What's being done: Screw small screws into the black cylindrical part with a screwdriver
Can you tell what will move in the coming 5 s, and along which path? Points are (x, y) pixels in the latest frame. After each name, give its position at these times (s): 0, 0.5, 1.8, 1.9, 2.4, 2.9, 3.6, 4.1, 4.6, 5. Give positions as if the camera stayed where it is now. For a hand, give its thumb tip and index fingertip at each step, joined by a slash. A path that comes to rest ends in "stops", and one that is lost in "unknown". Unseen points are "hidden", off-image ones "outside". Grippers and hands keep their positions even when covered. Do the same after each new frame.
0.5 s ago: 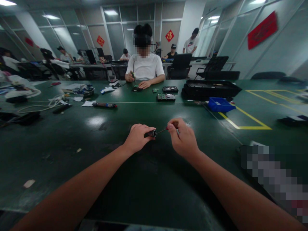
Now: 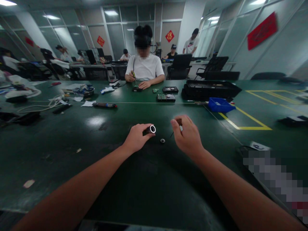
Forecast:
black cylindrical housing with silver rim: (150, 130) (147, 127) (153, 136) (153, 136) (154, 136) (153, 135) (149, 131) stops
small red-handled screwdriver: (176, 128) hidden (168, 134) (168, 133) (168, 133) (169, 125) (166, 125) (167, 126) (168, 129) (167, 130)
small round metal insert: (163, 141) (162, 140) (158, 136) (158, 136) (158, 136) (156, 134) (153, 129) stops
left hand: (154, 134)/(154, 126) (153, 131)/(152, 124) (158, 141)/(160, 132) (158, 142)/(161, 133) (159, 142)/(162, 133) (157, 140)/(159, 130) (155, 135)/(155, 125) (155, 135)/(155, 125) (156, 137)/(157, 127) (156, 137)/(157, 127)
right hand: (173, 121)/(172, 124) (164, 143)/(163, 141) (159, 135)/(160, 139) (159, 136)/(161, 139) (160, 135)/(162, 137) (165, 126)/(163, 127) (169, 123)/(168, 120) (171, 122)/(169, 121) (164, 126)/(172, 131) (167, 127)/(165, 127)

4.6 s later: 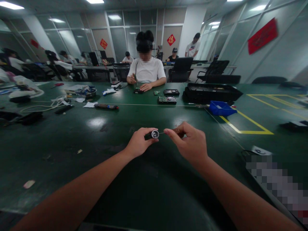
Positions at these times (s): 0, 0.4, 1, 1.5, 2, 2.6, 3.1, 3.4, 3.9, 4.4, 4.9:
small red-handled screwdriver: (169, 132) (169, 133) (172, 126) (168, 132) (168, 133) (173, 128) (170, 130) (170, 131) (170, 129) (168, 133) (172, 128)
right hand: (166, 129)/(174, 134) (169, 131)/(167, 130) (181, 119)/(176, 123) (168, 128)/(172, 133) (169, 132)/(166, 131) (180, 120)/(176, 124) (174, 126)/(171, 126) (172, 127)/(170, 127) (173, 126)/(171, 126) (169, 133)/(167, 131) (178, 121)/(173, 125)

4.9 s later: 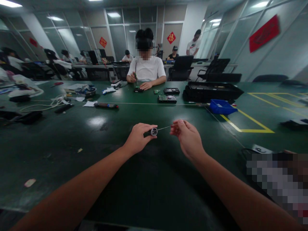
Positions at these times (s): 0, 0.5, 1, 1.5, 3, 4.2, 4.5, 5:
black cylindrical housing with silver rim: (151, 133) (151, 133) (152, 135) (152, 135) (149, 129) (154, 136) (154, 137) (148, 126)
small red-handled screwdriver: (172, 126) (170, 128) (167, 130) (169, 130) hidden (168, 135) (169, 132) (172, 128)
small round metal insert: (154, 132) (154, 133) (156, 134) (156, 134) (160, 140) (159, 136) (155, 132) (150, 125)
left hand: (156, 137)/(157, 127) (156, 137)/(157, 128) (156, 139)/(159, 130) (156, 139)/(158, 130) (154, 132)/(154, 124) (160, 141)/(162, 133) (160, 142)/(163, 132) (154, 129)/(153, 122)
right hand: (178, 119)/(173, 123) (175, 122)/(171, 124) (168, 129)/(166, 129) (169, 127)/(168, 127) (164, 137)/(162, 136) (160, 135)/(160, 137) (162, 133)/(164, 132) (167, 127)/(164, 123)

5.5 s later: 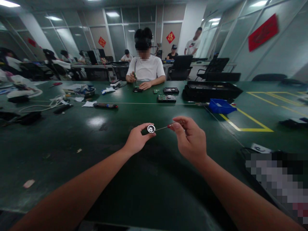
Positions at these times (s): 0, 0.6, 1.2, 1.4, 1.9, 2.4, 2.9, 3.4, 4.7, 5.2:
small red-handled screwdriver: (170, 126) (169, 129) (171, 132) (169, 131) (167, 131) (168, 127) (171, 125) (169, 130) (168, 129) (167, 132)
left hand: (155, 134)/(154, 125) (158, 138)/(158, 128) stops
right hand: (174, 124)/(173, 119) (168, 126)/(170, 126) (162, 132)/(169, 134) (164, 133)/(163, 131) (167, 131)/(163, 129) (173, 123)/(169, 123) (180, 118)/(175, 120) (166, 129)/(169, 129) (168, 126)/(170, 124) (171, 126)/(166, 125)

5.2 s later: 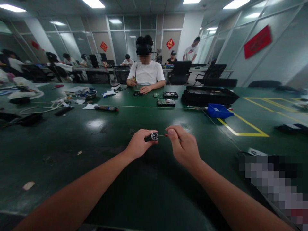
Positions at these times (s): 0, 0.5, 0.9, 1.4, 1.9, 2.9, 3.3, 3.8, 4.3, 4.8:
small red-handled screwdriver: (167, 135) (170, 130) (171, 129) (168, 131) (169, 134) (168, 132) (169, 133) (172, 129) (169, 132) (169, 133)
right hand: (171, 131)/(166, 129) (177, 124)/(172, 126) (178, 123)/(174, 125) (171, 128)/(169, 129) (172, 129)/(168, 130) (169, 128)/(171, 131) (173, 129)/(169, 130) (179, 123)/(175, 126) (171, 129)/(169, 129) (170, 129)/(168, 130)

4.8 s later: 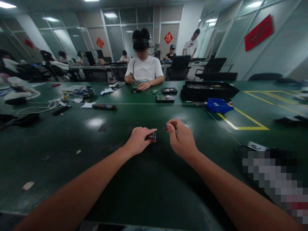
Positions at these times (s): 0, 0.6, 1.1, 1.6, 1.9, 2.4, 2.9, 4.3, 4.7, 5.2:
black cylindrical housing with silver rim: (151, 135) (151, 135) (152, 136) (149, 131) (149, 132) (149, 132) (150, 133) (147, 130) (147, 130) (148, 132)
small red-handled screwdriver: (167, 129) (167, 129) (167, 129) (177, 123) hidden hidden hidden (170, 125) (165, 127) (168, 130)
small round metal insert: (155, 135) (155, 135) (156, 136) (160, 145) (160, 145) (160, 144) (158, 133) (149, 129) (150, 129) (151, 131)
left hand: (155, 140)/(157, 130) (155, 140)/(158, 130) (155, 141)/(158, 131) (153, 136)/(154, 126) (153, 136)/(154, 127) (154, 136)/(155, 127) (155, 138)/(156, 128) (152, 134)/(152, 125) (153, 135)/(153, 125) (154, 137)/(154, 127)
right hand: (168, 125)/(166, 125) (168, 125)/(166, 126) (168, 125)/(166, 126) (172, 121)/(172, 124) (165, 138)/(164, 139) (164, 145)/(161, 146) (161, 136)/(161, 137) (172, 122)/(170, 121) (167, 126)/(166, 123) (162, 130)/(169, 133)

